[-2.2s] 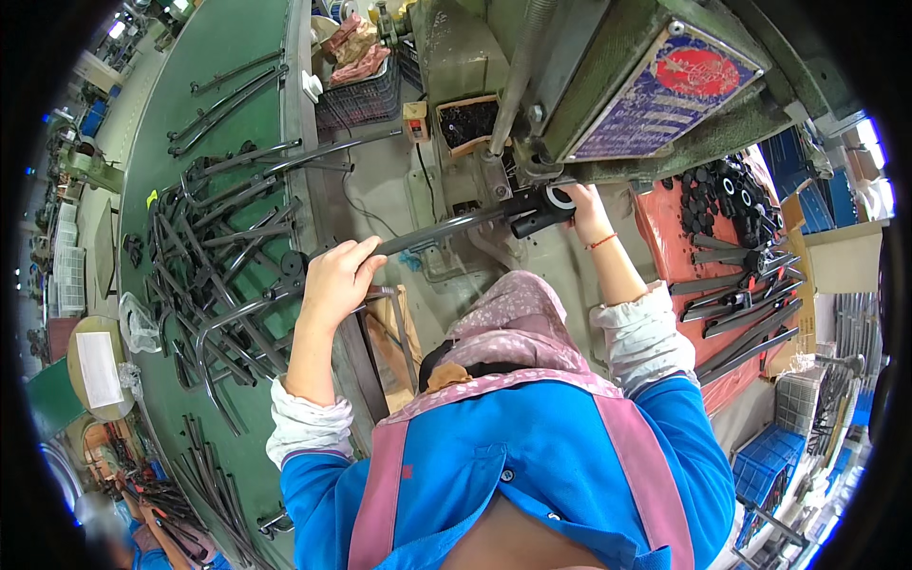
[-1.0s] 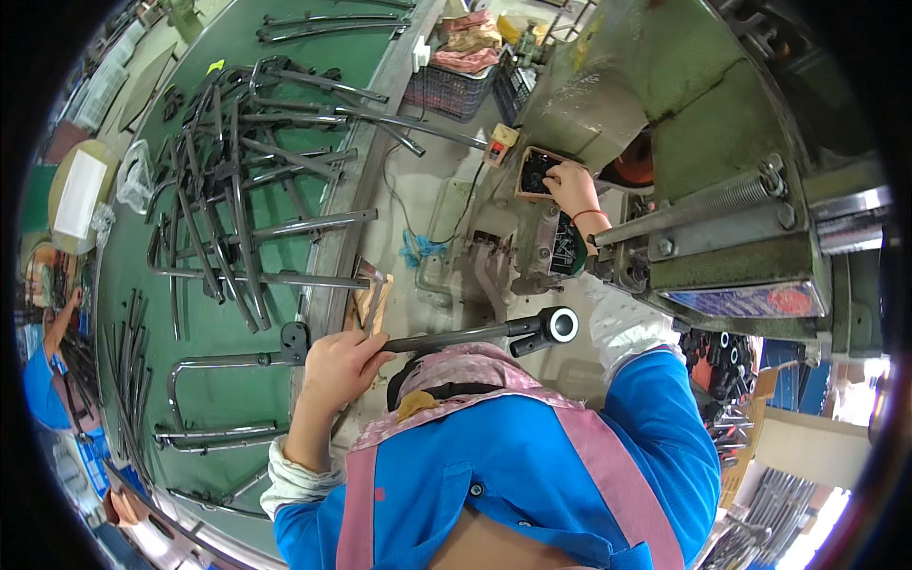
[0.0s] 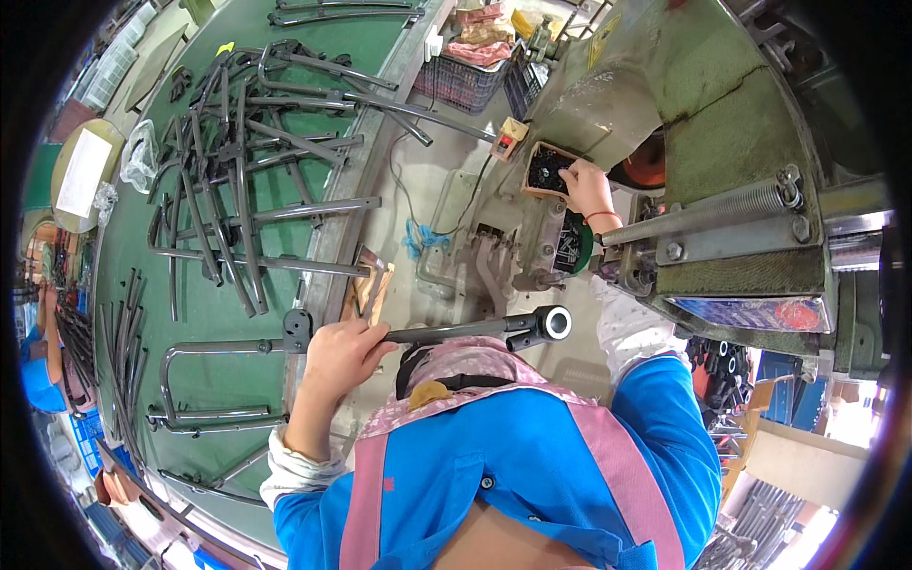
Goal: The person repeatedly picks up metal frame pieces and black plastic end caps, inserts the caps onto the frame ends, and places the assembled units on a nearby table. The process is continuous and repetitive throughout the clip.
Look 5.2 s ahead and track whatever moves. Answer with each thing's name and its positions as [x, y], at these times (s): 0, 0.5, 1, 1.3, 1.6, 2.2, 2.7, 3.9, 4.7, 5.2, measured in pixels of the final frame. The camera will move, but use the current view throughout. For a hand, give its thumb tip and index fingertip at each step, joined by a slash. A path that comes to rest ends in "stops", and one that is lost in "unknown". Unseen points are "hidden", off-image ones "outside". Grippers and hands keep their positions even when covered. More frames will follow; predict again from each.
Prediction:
left hand: [393, 348]/[382, 337] [389, 349]/[378, 335] [394, 347]/[386, 330] [388, 354]/[376, 343] [381, 357]/[368, 347] [380, 355]/[368, 343] [384, 352]/[373, 338] [385, 353]/[372, 342] [378, 347]/[369, 329] [373, 353]/[364, 335]
right hand: [563, 172]/[570, 174] [613, 202]/[613, 197] [653, 293]/[659, 291] [577, 177]/[581, 170] [574, 174]/[578, 172] [575, 171]/[582, 174] [670, 284]/[674, 285] [580, 180]/[581, 177] [581, 272]/[575, 264] [600, 278]/[605, 268]

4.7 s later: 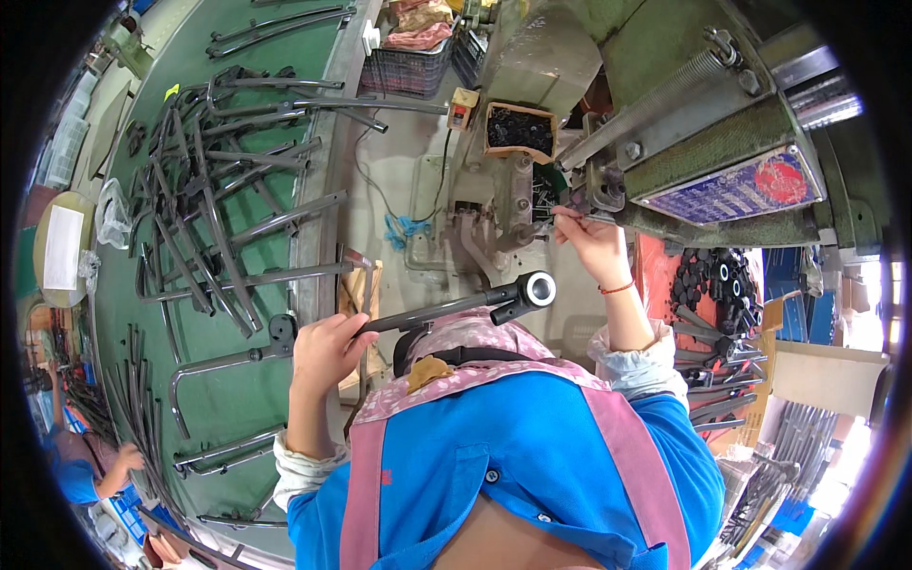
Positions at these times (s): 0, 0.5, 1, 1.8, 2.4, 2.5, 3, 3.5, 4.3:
bent metal frame tube with white-ringed hub: [392, 322] [386, 330] [371, 337] [305, 331] [305, 334] [304, 336] [318, 351] [341, 371] [342, 381]
bent metal tube with black end fitting: [228, 446] [228, 446] [228, 446] [224, 453] [244, 444] [241, 448] [303, 438] [343, 445] [339, 427]
left hand: [375, 337]/[363, 321] [371, 345]/[359, 328] [357, 350]/[348, 333] [278, 435]/[274, 421] [363, 385]/[368, 365] [362, 388]/[371, 365] [395, 390]/[403, 367] [411, 398]/[415, 378] [433, 389]/[435, 369]
right hand: [558, 218]/[552, 212] [578, 219]/[581, 207] [558, 237]/[561, 232] [468, 316]/[463, 299] [464, 302]/[458, 297] [463, 306]/[456, 302] [474, 310]/[460, 315] [489, 344]/[477, 338] [478, 351]/[464, 340]

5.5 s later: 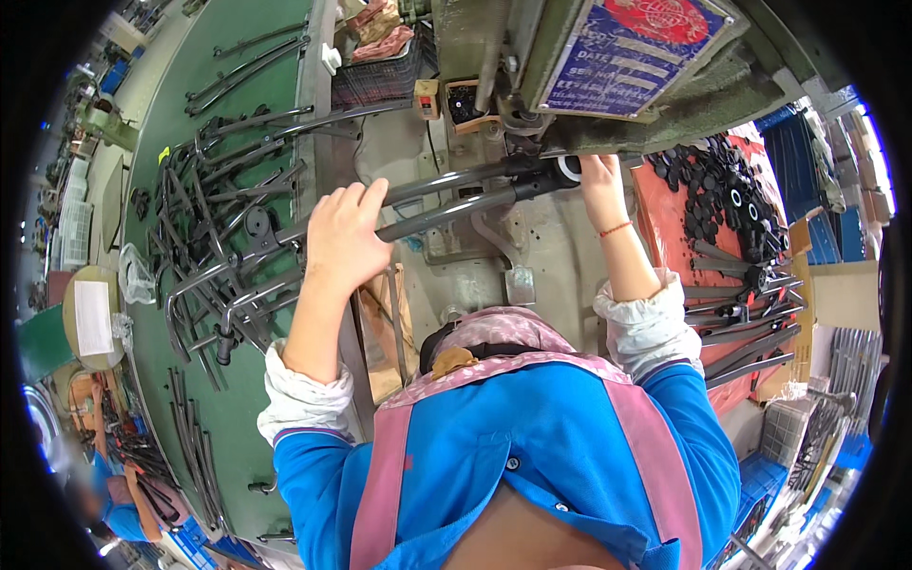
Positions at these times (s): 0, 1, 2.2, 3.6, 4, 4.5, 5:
bent metal frame tube with white-ringed hub: [388, 195] [385, 189] [384, 243] [415, 301] stops
bent metal tube with black end fitting: [392, 231] [376, 221] [382, 283] [412, 334] stops
left hand: [380, 229]/[381, 187] [357, 231]/[350, 184] [362, 288]/[350, 249] [397, 335]/[396, 298] [397, 330]/[401, 293] [393, 335]/[398, 299] [395, 335]/[397, 300]
right hand: [574, 148]/[566, 138] [561, 159]/[553, 130] [571, 124]/[568, 113] [516, 116]/[511, 113] [542, 162]/[533, 159] [535, 158]/[525, 154] [529, 174]/[518, 170]

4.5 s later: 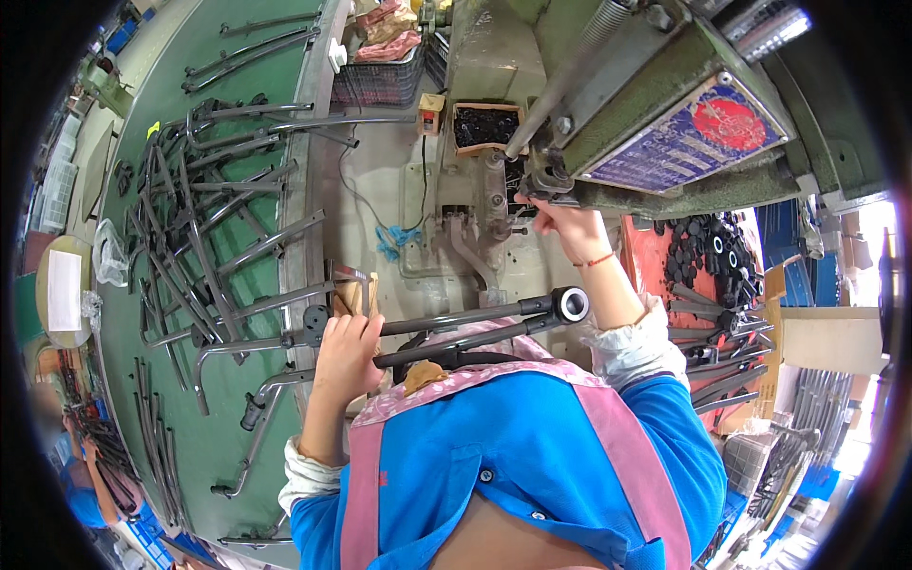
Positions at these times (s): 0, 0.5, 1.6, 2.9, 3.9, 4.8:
bent metal frame tube with white-ringed hub: [403, 326] [404, 326] [395, 321] [567, 334] [592, 335] [601, 354]
bent metal tube with black end fitting: [396, 358] [397, 357] [407, 348] [576, 357] [600, 361] [589, 372]
flat curved dark metal bar: hidden hidden hidden [694, 390] [739, 290] [646, 328]
left hand: [372, 356]/[380, 321] [374, 356]/[380, 322] [355, 336]/[368, 313] [540, 335]/[556, 317] [566, 356]/[585, 327] [591, 370]/[531, 333]
right hand: [535, 195]/[525, 189] [526, 209]/[515, 203] [522, 251]/[527, 246] [664, 408]/[673, 392] [705, 279]/[709, 248] [571, 332]/[560, 315]

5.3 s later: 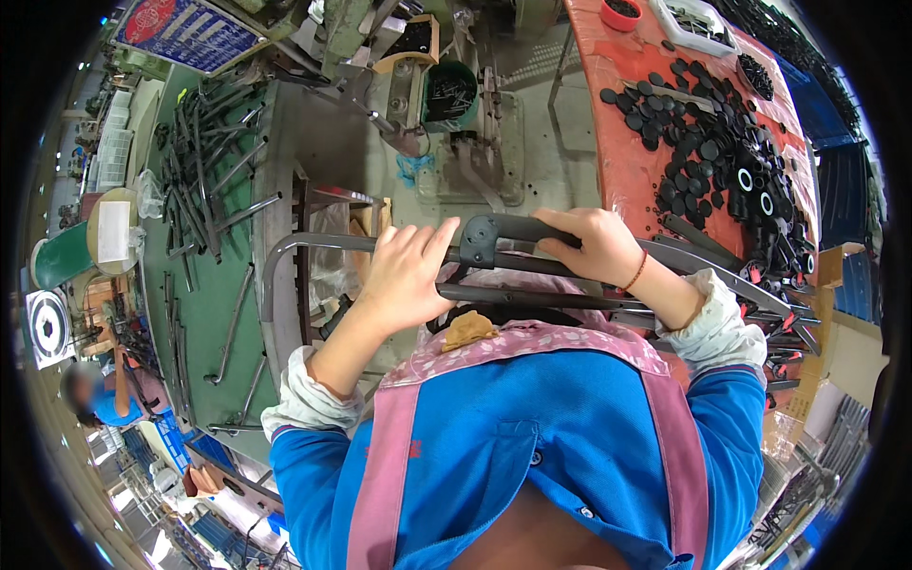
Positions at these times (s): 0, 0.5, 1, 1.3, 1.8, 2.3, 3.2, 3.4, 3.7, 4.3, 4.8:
bent metal frame tube with white-ringed hub: [520, 262] [515, 264] [492, 250] [439, 220] [374, 170] [400, 127] [415, 142] [415, 141] [411, 139] [410, 164] [485, 222]
bent metal tube with black end fitting: [492, 295] [499, 299] [472, 285] [422, 254] [358, 216] [385, 175] [382, 185] [378, 182] [373, 181] [378, 210] [470, 252]
flat curved dark metal bar: [641, 249] [642, 250] [622, 229] [566, 188] [482, 133] [536, 93] [531, 129] [535, 134] [537, 134] [584, 166] [639, 209]
left hand: [461, 285]/[454, 216] [474, 256]/[468, 216] [444, 225]/[445, 202] [396, 196]/[401, 182] [333, 139]/[342, 130] [363, 104]/[357, 111] [353, 128]/[349, 120] [348, 133]/[346, 123] [347, 133]/[348, 125] [321, 161]/[329, 143] [425, 225]/[422, 200]
right hand: [544, 247]/[536, 217] [542, 256]/[534, 224] [525, 240]/[514, 206] [470, 212]/[462, 176] [405, 161]/[407, 124] [435, 120]/[432, 96] [482, 164]/[449, 109] [480, 165]/[446, 109] [478, 164]/[436, 103] [458, 189]/[404, 125] [517, 241]/[479, 185]

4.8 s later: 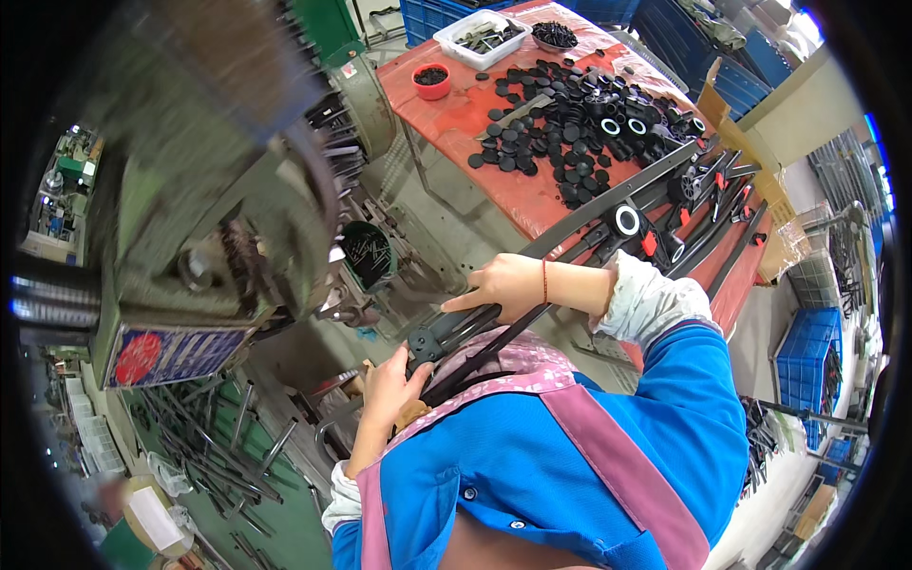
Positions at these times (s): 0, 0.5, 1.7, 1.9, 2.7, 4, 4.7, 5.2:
bent metal frame tube with white-ringed hub: [470, 331] [500, 310] [483, 314] [483, 313] [485, 321] [515, 150] [504, 128] hidden
bent metal tube with black end fitting: [477, 359] [512, 339] [482, 357] [483, 356] [487, 352] [504, 201] [520, 142] hidden
flat curved dark metal bar: [563, 229] [563, 224] [531, 244] [531, 244] [533, 247] [575, 71] [561, 82] [511, 115]
round black plastic cap: hidden [554, 158] [441, 326] [439, 326] [450, 323] [477, 160] [494, 120] hidden
left hand: [430, 367]/[411, 350] [456, 361]/[432, 363] [455, 350]/[432, 339] [455, 349]/[433, 339] [458, 341]/[442, 344] [437, 309]/[414, 292] [466, 348]/[448, 341] [437, 372]/[428, 363]
right hand: [502, 325]/[446, 309] [545, 167]/[553, 163] [450, 326]/[444, 312] [447, 325]/[441, 312] [452, 317]/[454, 305] [569, 132]/[522, 104] [568, 119]/[528, 97] [367, 199]/[370, 194]

